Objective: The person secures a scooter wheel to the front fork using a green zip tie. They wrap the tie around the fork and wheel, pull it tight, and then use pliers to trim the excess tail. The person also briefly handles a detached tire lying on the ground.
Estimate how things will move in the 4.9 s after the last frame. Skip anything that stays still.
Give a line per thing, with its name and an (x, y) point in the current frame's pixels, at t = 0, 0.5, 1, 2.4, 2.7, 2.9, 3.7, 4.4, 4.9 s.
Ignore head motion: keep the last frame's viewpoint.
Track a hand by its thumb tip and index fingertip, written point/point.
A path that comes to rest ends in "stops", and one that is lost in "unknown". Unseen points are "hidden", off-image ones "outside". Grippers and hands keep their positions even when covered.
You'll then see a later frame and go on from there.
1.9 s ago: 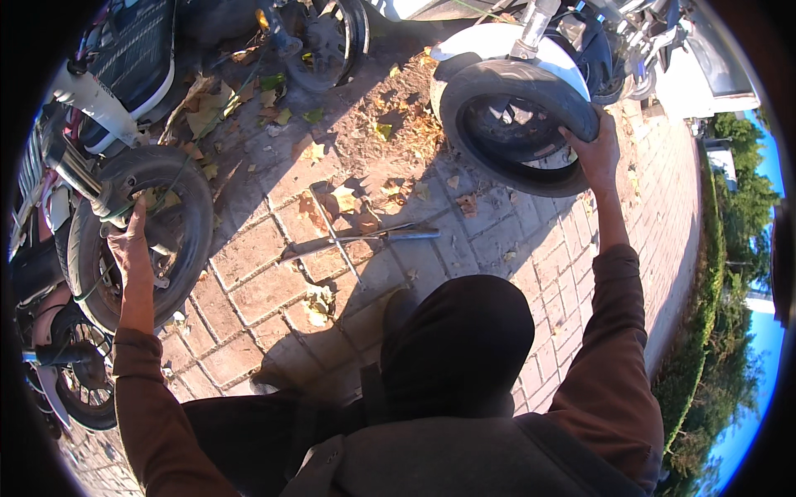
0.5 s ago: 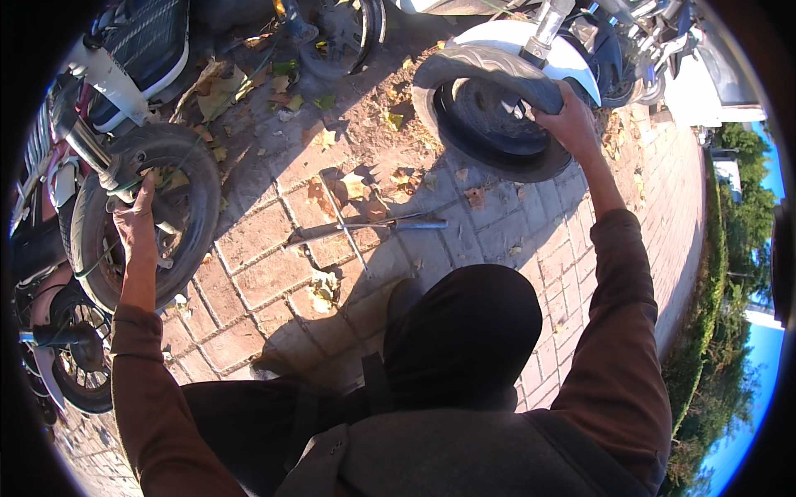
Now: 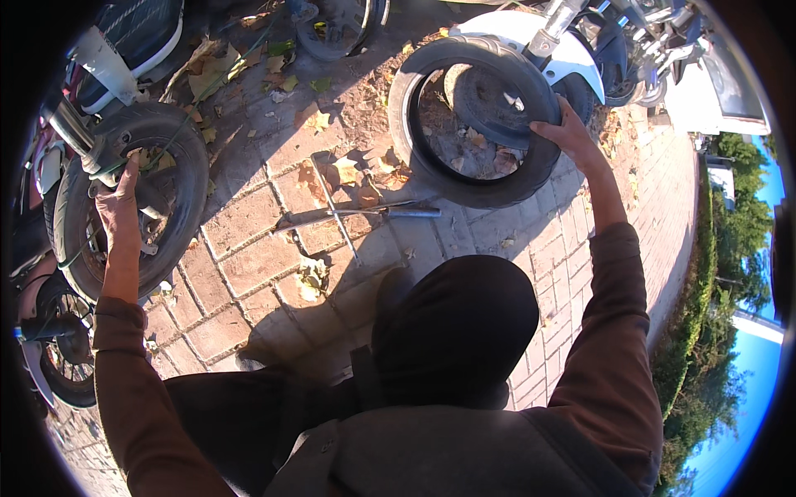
detached black tire: (475, 122) (473, 123) (442, 112) (412, 124) (469, 115) (509, 102) (468, 125) (519, 137) (501, 132)
right hand: (534, 122)/(538, 97) (527, 119)/(542, 96) (497, 115)/(508, 68) (475, 146)/(475, 90) (550, 145)/(562, 65) (591, 140)/(612, 58) (511, 123)/(519, 58) (562, 141)/(566, 82) (542, 124)/(553, 79)

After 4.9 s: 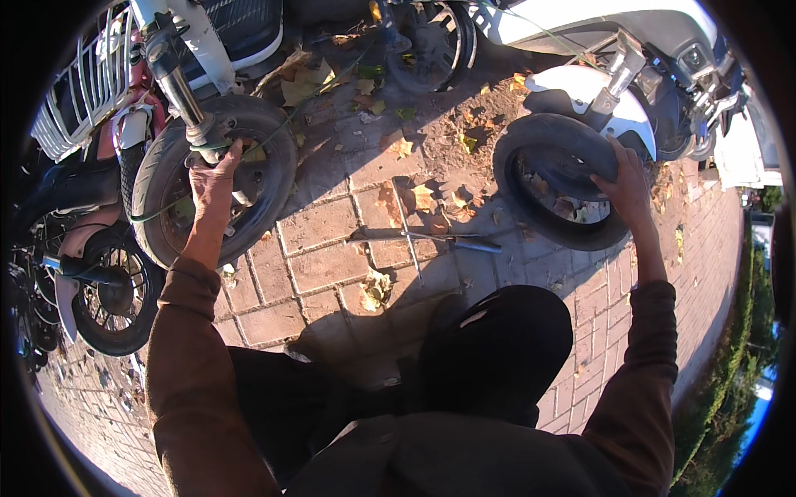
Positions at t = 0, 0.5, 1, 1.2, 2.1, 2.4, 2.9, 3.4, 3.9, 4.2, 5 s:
right hand: (600, 177)/(611, 135) (601, 156)/(618, 127) (418, 195)/(416, 169) (389, 110)/(404, 110) (436, 66)/(463, 69) (434, 72)/(458, 77) (448, 36)/(470, 36) (458, 80)/(474, 85) (452, 52)/(475, 50) (457, 47)/(480, 43) (454, 59)/(471, 59)

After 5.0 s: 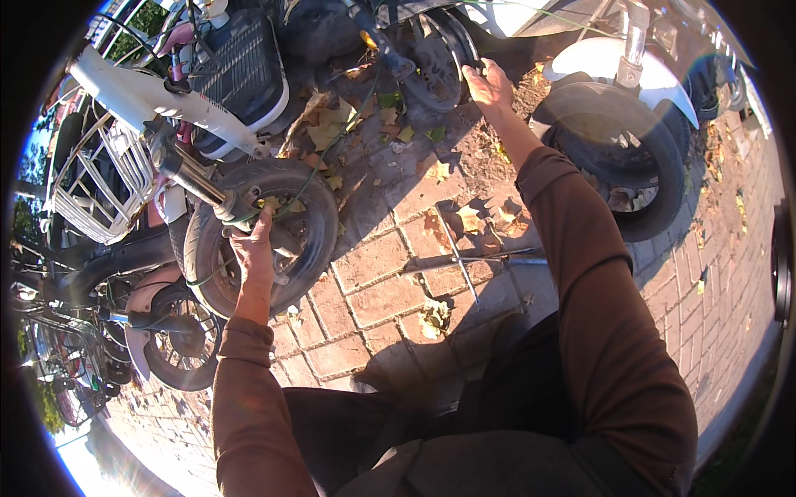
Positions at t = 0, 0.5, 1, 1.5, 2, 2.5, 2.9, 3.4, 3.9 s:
right hand: (464, 67)/(482, 62) (455, 71)/(481, 63) (475, 69)/(491, 70) (463, 57)/(487, 50) (484, 90)/(498, 94) (461, 62)/(485, 47) (472, 94)/(486, 90) (459, 74)/(485, 65) (451, 61)/(474, 52)

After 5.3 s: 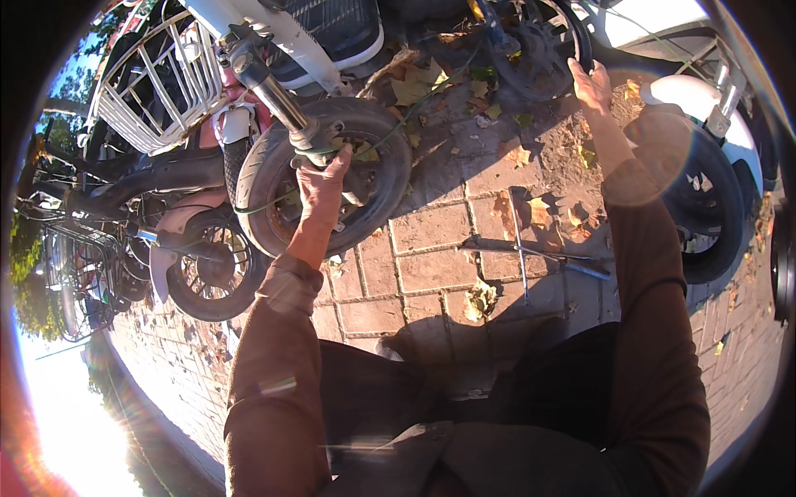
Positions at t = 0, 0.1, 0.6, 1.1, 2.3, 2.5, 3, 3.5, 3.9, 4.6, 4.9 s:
bare spoked scooter wheel rim: (544, 50) (543, 50) (543, 50) (549, 49) (546, 49) (547, 48) (545, 46) (541, 50) (553, 35) (537, 42) (537, 42)
left hand: (351, 150)/(333, 133) (351, 150)/(334, 133) (343, 148)/(329, 134) (335, 147)/(319, 138) (342, 149)/(327, 134) (344, 150)/(329, 134) (346, 150)/(329, 133) (355, 145)/(348, 140) (365, 141)/(354, 143) (368, 141)/(351, 133) (372, 144)/(350, 130)
right hand: (563, 62)/(588, 66) (568, 62)/(593, 65) (560, 69)/(586, 69) (558, 75)/(580, 78) (562, 78)/(571, 78) (574, 61)/(589, 63) (570, 69)/(585, 72) (572, 68)/(581, 66) (589, 60)/(587, 61) (479, 91)/(459, 76) (404, 118)/(419, 109)

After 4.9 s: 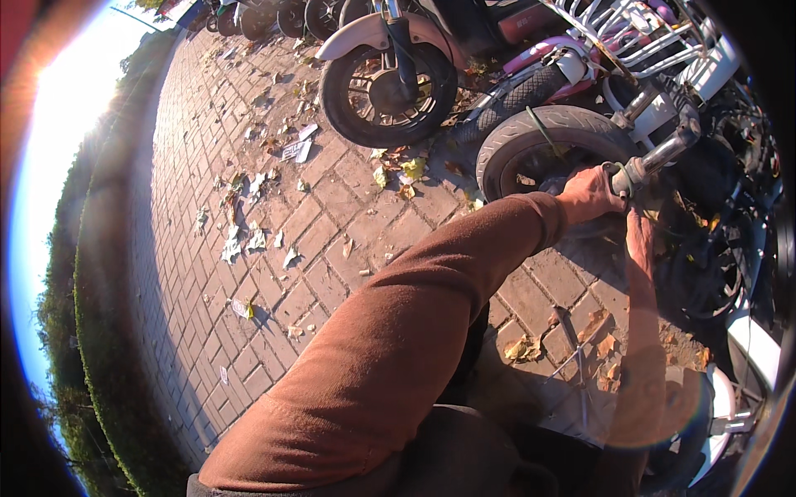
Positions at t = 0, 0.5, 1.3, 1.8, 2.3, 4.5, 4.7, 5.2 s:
small thin metal hand tool: hidden hidden hidden hidden hidden hidden (684, 303) (614, 212)
left hand: (624, 210)/(618, 180) (626, 209)/(616, 180) (601, 197)/(580, 169) (573, 163)/(561, 148) (581, 158)/(554, 137) (605, 196)/(582, 171) (607, 197)/(589, 178) (602, 192)/(581, 175)
right hand: (630, 211)/(634, 214) (632, 202)/(631, 211) (590, 204)/(599, 198) (588, 191)/(594, 186) (637, 352)/(640, 339) unknown

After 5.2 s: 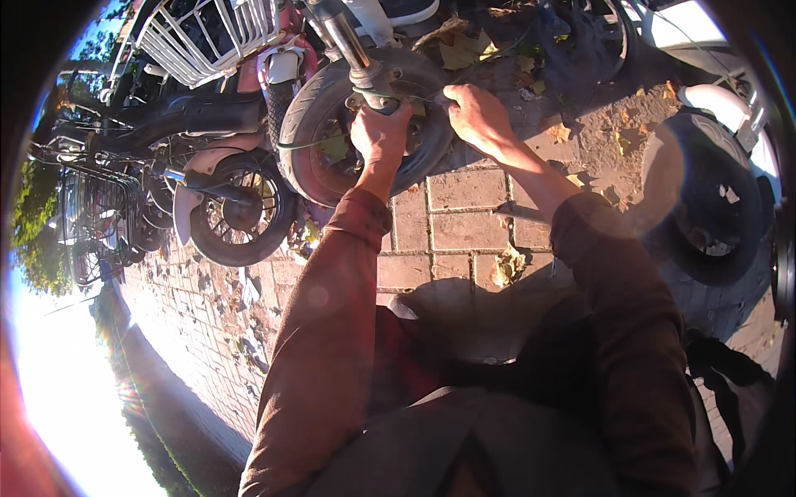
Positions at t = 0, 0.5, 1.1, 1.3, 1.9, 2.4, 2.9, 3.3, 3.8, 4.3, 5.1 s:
small thin metal hand tool: (435, 101) (449, 91) (426, 85) (441, 86) (446, 104) (424, 93) (429, 103) (426, 86) hidden hidden hidden
left hand: (408, 102)/(385, 110) (417, 102)/(378, 102) (411, 101)/(372, 88) (408, 103)/(371, 91) (411, 100)/(377, 96) (413, 102)/(370, 95) (408, 101)/(371, 101) (381, 121)/(366, 103) (386, 123)/(379, 112) (396, 118)/(374, 102) (426, 117)/(397, 115)
right hand: (453, 108)/(449, 93) (462, 98)/(458, 82) (439, 90)/(432, 82) (458, 98)/(456, 95) (454, 109)/(457, 91) (438, 104)/(441, 104) (440, 121)/(435, 113) (432, 96)/(432, 90) (439, 82)/(441, 82) (439, 81)/(437, 78) (438, 95)/(445, 80)

